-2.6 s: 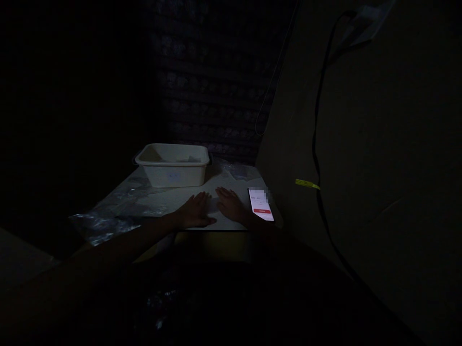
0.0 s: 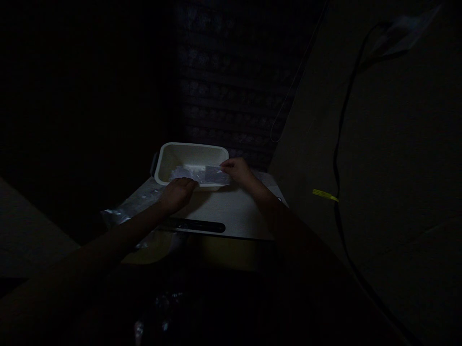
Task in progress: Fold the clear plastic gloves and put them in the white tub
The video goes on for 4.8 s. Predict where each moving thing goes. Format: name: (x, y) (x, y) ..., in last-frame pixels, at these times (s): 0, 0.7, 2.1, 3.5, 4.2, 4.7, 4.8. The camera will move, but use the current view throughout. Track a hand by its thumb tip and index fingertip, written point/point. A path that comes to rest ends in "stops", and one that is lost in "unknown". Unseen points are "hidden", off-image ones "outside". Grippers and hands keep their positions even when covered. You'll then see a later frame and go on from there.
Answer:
folded clear plastic glove: (215, 175) (207, 179) (209, 164) stops
clear plastic glove: (253, 177) (253, 177) (248, 175) (236, 185) (234, 187) (241, 190) (238, 195)
left hand: (191, 190)/(197, 187) (195, 194)/(198, 191) (220, 205)/(219, 204) (209, 184)/(209, 188) (212, 178)/(210, 180) (217, 165)/(212, 167) (219, 170)/(214, 171)
right hand: (221, 168)/(219, 168) (215, 173)/(208, 173) (255, 182)/(253, 184) unknown

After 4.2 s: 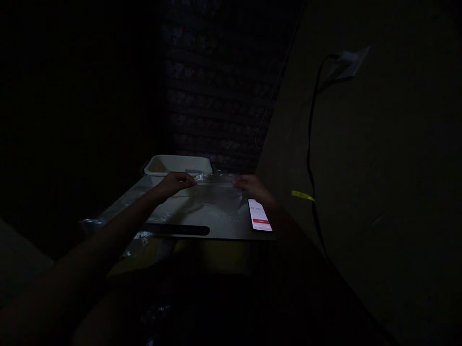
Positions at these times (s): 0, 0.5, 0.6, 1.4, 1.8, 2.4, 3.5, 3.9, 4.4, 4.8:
clear plastic glove: (215, 192) (219, 194) (218, 199) (221, 202) (217, 210) (217, 210) (216, 204) (214, 200) (214, 208) (213, 208)
left hand: (196, 184)/(195, 187) (199, 172)/(195, 174) (202, 177)/(198, 178) (200, 211)/(203, 210) (195, 222)/(202, 220) (194, 216)/(199, 206) (210, 224)/(208, 192) (208, 217)/(203, 192) (196, 226)/(187, 230) (195, 225)/(189, 224)
right hand: (233, 182)/(233, 185) (238, 180)/(239, 183) (238, 182)/(239, 185) (238, 216)/(237, 217) (234, 229)/(227, 230) (234, 226)/(224, 226) (211, 187)/(205, 199) (214, 201)/(212, 202) (208, 202)/(214, 195) (215, 202)/(208, 194)

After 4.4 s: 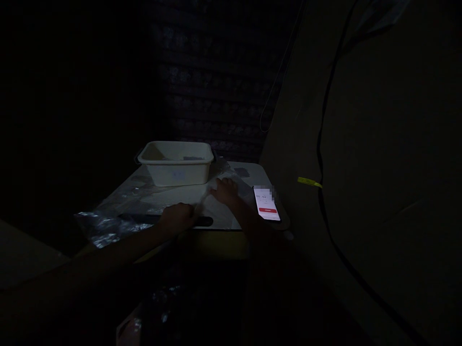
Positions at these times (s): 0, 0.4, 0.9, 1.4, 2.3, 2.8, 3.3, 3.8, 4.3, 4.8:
clear plastic glove: (217, 197) (216, 197) (215, 197) (215, 198) (216, 197) (216, 198) (216, 197) (223, 195) (229, 196) (228, 191)
left hand: (199, 217)/(190, 221) (198, 216)/(192, 214) (193, 217)/(193, 214) (194, 217)/(189, 213) (202, 213)/(202, 207) (199, 217)/(199, 214) (196, 208)/(203, 201) (203, 218)/(206, 207) (214, 217)/(220, 206) (239, 224)/(242, 212)
right hand: (210, 190)/(216, 183) (218, 191)/(210, 183) (212, 191)/(216, 182) (213, 189)/(215, 180) (209, 192)/(215, 183) (209, 192)/(214, 183) (215, 186)/(217, 178) (246, 191)/(245, 192) (254, 191)/(253, 190) (245, 191)/(241, 186)

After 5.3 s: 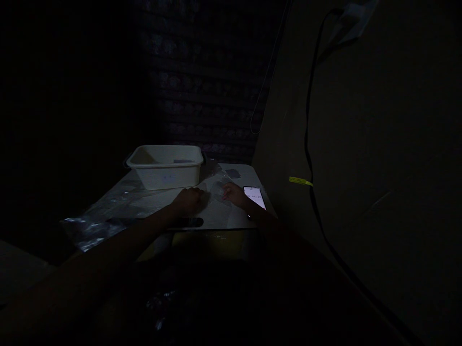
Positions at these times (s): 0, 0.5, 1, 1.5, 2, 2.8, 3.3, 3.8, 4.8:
left hand: (201, 202)/(203, 198) (189, 232)/(203, 207) (199, 223)/(210, 219) (199, 223)/(207, 210) (197, 212)/(196, 218) (200, 204)/(198, 207) (200, 211)/(197, 203) (196, 212)/(196, 205) (211, 209)/(211, 197)
right hand: (227, 196)/(221, 190) (235, 205)/(224, 198) (232, 230)/(223, 209) (231, 211)/(225, 213) (228, 207)/(228, 212) (229, 205)/(229, 205) (229, 210)/(228, 202) (231, 209)/(230, 200) (212, 201)/(212, 191)

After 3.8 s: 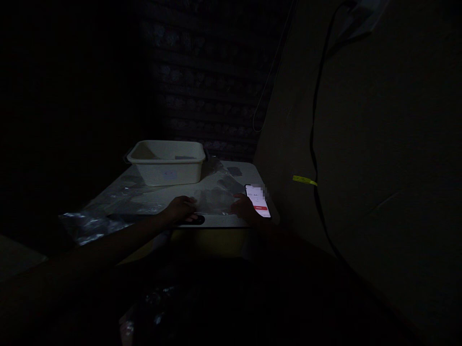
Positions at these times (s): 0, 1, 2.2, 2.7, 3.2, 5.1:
clear plastic glove: (215, 197) (213, 196) (219, 197) (216, 190) (210, 203) (210, 205)
left hand: (197, 209)/(197, 203) (212, 207)/(212, 195) (214, 218)/(214, 220) (199, 184)/(201, 187) (202, 199)/(203, 199) (196, 193)/(199, 193)
right hand: (232, 207)/(232, 198) (213, 199)/(213, 189) (232, 190)/(232, 186) (237, 176)/(226, 184) unknown

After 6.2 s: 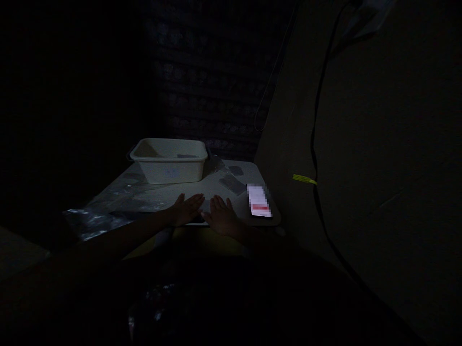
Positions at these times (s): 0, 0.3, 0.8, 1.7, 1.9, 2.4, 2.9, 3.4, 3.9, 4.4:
clear plastic glove: (206, 207) (210, 209) (213, 207) (210, 195) (207, 190) (213, 186) (211, 194) (214, 204) hidden hidden
left hand: (200, 211)/(206, 200) (201, 211)/(206, 200) (200, 211)/(206, 200) (208, 192)/(203, 195) (205, 187)/(203, 185) (207, 193)/(205, 192) (202, 192)/(206, 188) (204, 197)/(207, 195) (218, 223)/(216, 200) (216, 224)/(214, 202)
right hand: (203, 215)/(210, 201) (214, 216)/(223, 202) (223, 204)/(225, 206) (218, 183)/(221, 173) (218, 184)/(212, 188) (215, 191)/(217, 191) (219, 192)/(219, 189) (226, 195)/(220, 194) (207, 207)/(208, 197) (206, 210)/(208, 199)

